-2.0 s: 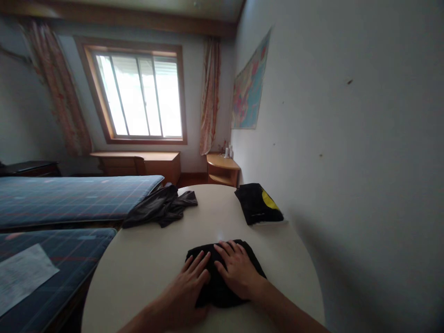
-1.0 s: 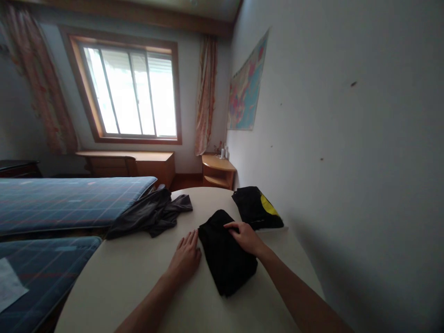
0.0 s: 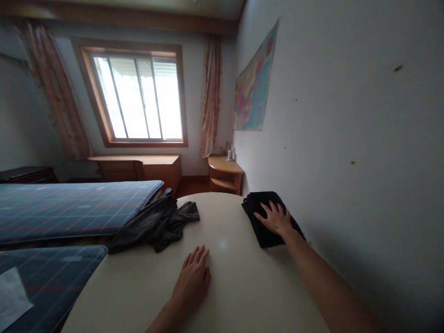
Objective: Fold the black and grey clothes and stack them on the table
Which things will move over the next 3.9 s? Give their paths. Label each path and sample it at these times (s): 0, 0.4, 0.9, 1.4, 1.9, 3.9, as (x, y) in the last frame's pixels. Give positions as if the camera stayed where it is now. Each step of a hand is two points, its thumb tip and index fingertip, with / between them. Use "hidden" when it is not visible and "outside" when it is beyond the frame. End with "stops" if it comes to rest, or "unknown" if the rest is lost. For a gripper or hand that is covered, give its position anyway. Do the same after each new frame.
grey T-shirt with black lettering: (156, 224) (156, 224) (159, 230) (174, 252) (181, 264) outside
left hand: (204, 271)/(208, 250) (164, 241)/(161, 228) (161, 249)/(167, 248) (203, 285)/(202, 254) (234, 323)/(246, 315) (154, 249)/(160, 247)
right hand: (255, 212)/(261, 203) (249, 236)/(245, 227) (241, 259)/(236, 245) (232, 285)/(223, 255) (226, 281)/(222, 256) (251, 327)/(249, 322)

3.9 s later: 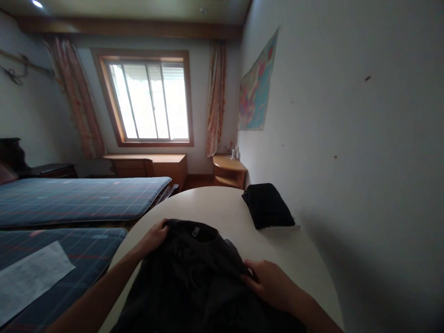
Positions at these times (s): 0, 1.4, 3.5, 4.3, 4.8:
grey T-shirt with black lettering: (198, 282) (206, 254) (196, 259) (193, 248) (190, 259)
left hand: (170, 224)/(173, 224) (161, 238)/(174, 233) unknown
right hand: (244, 278)/(243, 277) (239, 247)/(238, 236) (208, 231)/(215, 219) (218, 245)/(218, 238) (256, 301)/(252, 296)

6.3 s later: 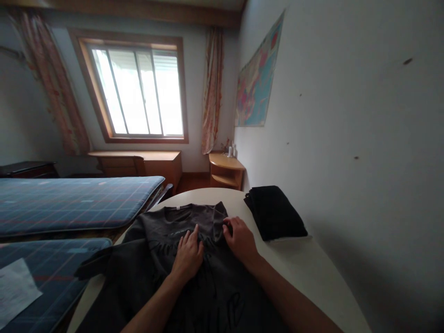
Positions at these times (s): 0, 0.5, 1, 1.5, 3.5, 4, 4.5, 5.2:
left hand: (199, 243)/(198, 228) (190, 232)/(187, 220) (210, 231)/(213, 224) (220, 219)/(222, 209) (220, 202)/(215, 195) (212, 206)/(210, 202) (209, 225)/(206, 214) (217, 235)/(210, 222)
right hand: (224, 228)/(224, 222) (215, 214)/(212, 214) (236, 242)/(233, 234) (237, 262)/(225, 254) (277, 306)/(265, 276) outside/(230, 318) unknown

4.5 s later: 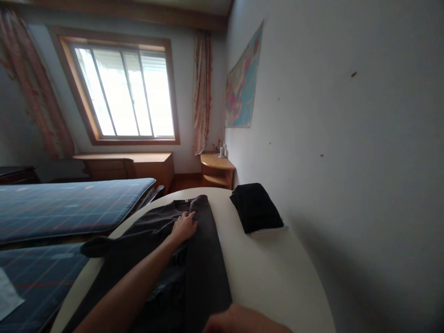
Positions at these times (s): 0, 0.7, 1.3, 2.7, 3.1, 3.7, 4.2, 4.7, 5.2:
grey T-shirt with black lettering: (170, 272) (179, 268) (186, 262) (191, 285) (195, 273) (207, 277) (200, 277) (201, 271) (200, 272)
left hand: (196, 222)/(194, 212) (204, 231)/(199, 219) (227, 323)/(224, 309) (214, 268)/(214, 250) (208, 272)/(205, 248) (160, 253)/(164, 233) (116, 243)/(130, 227) (120, 246)/(113, 249) (110, 207)/(102, 207)

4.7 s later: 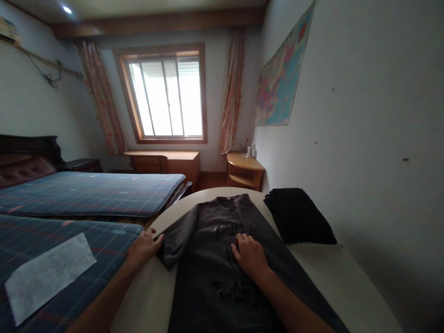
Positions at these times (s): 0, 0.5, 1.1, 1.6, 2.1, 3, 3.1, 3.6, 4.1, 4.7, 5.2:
grey T-shirt with black lettering: (232, 274) (231, 274) (235, 275) (236, 274) (239, 271) (243, 264) (246, 264) (250, 264) (244, 258) (231, 248) (241, 262)
left hand: (161, 233)/(156, 236) (155, 199)/(149, 197) (190, 226)/(189, 226) (182, 245)/(185, 231) (184, 246)/(186, 242) (201, 248)/(208, 245) (209, 244)/(216, 241) (241, 262)/(238, 243) (233, 250)/(230, 236) (221, 236)/(218, 238) (218, 319)/(225, 267)
right hand: (235, 244)/(237, 243) (226, 249)/(227, 239) (226, 250)/(223, 238) (216, 220)/(217, 215) (201, 222)/(203, 217) (199, 218)/(199, 215) (208, 211)/(206, 209) (235, 226)/(236, 215) (231, 229)/(231, 219) (225, 215)/(226, 208) (259, 331)/(254, 278)

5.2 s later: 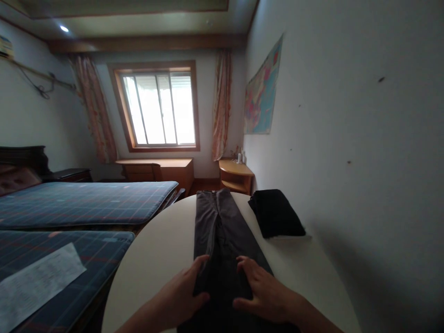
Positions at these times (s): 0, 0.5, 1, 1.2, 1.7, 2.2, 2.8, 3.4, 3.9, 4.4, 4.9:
grey T-shirt with black lettering: (223, 254) (227, 259) (226, 267) (230, 258) (225, 250) (227, 281) (226, 278) (225, 261) (227, 264) (226, 257) (225, 280)
left hand: (201, 301)/(209, 259) outside/(226, 332) outside (212, 231)/(222, 227) (207, 301)/(213, 278) outside (205, 268)/(209, 260) (212, 219)/(210, 208) (206, 224)/(206, 220) (202, 213)/(207, 207) (190, 297)/(198, 290)
right hand: (237, 310)/(236, 269) outside/(248, 313) outside (250, 238)/(240, 234) (252, 304)/(238, 273) outside (248, 266)/(247, 261) (233, 216)/(234, 208) (235, 222)/(239, 217) (241, 212)/(241, 205) (252, 322)/(252, 306)

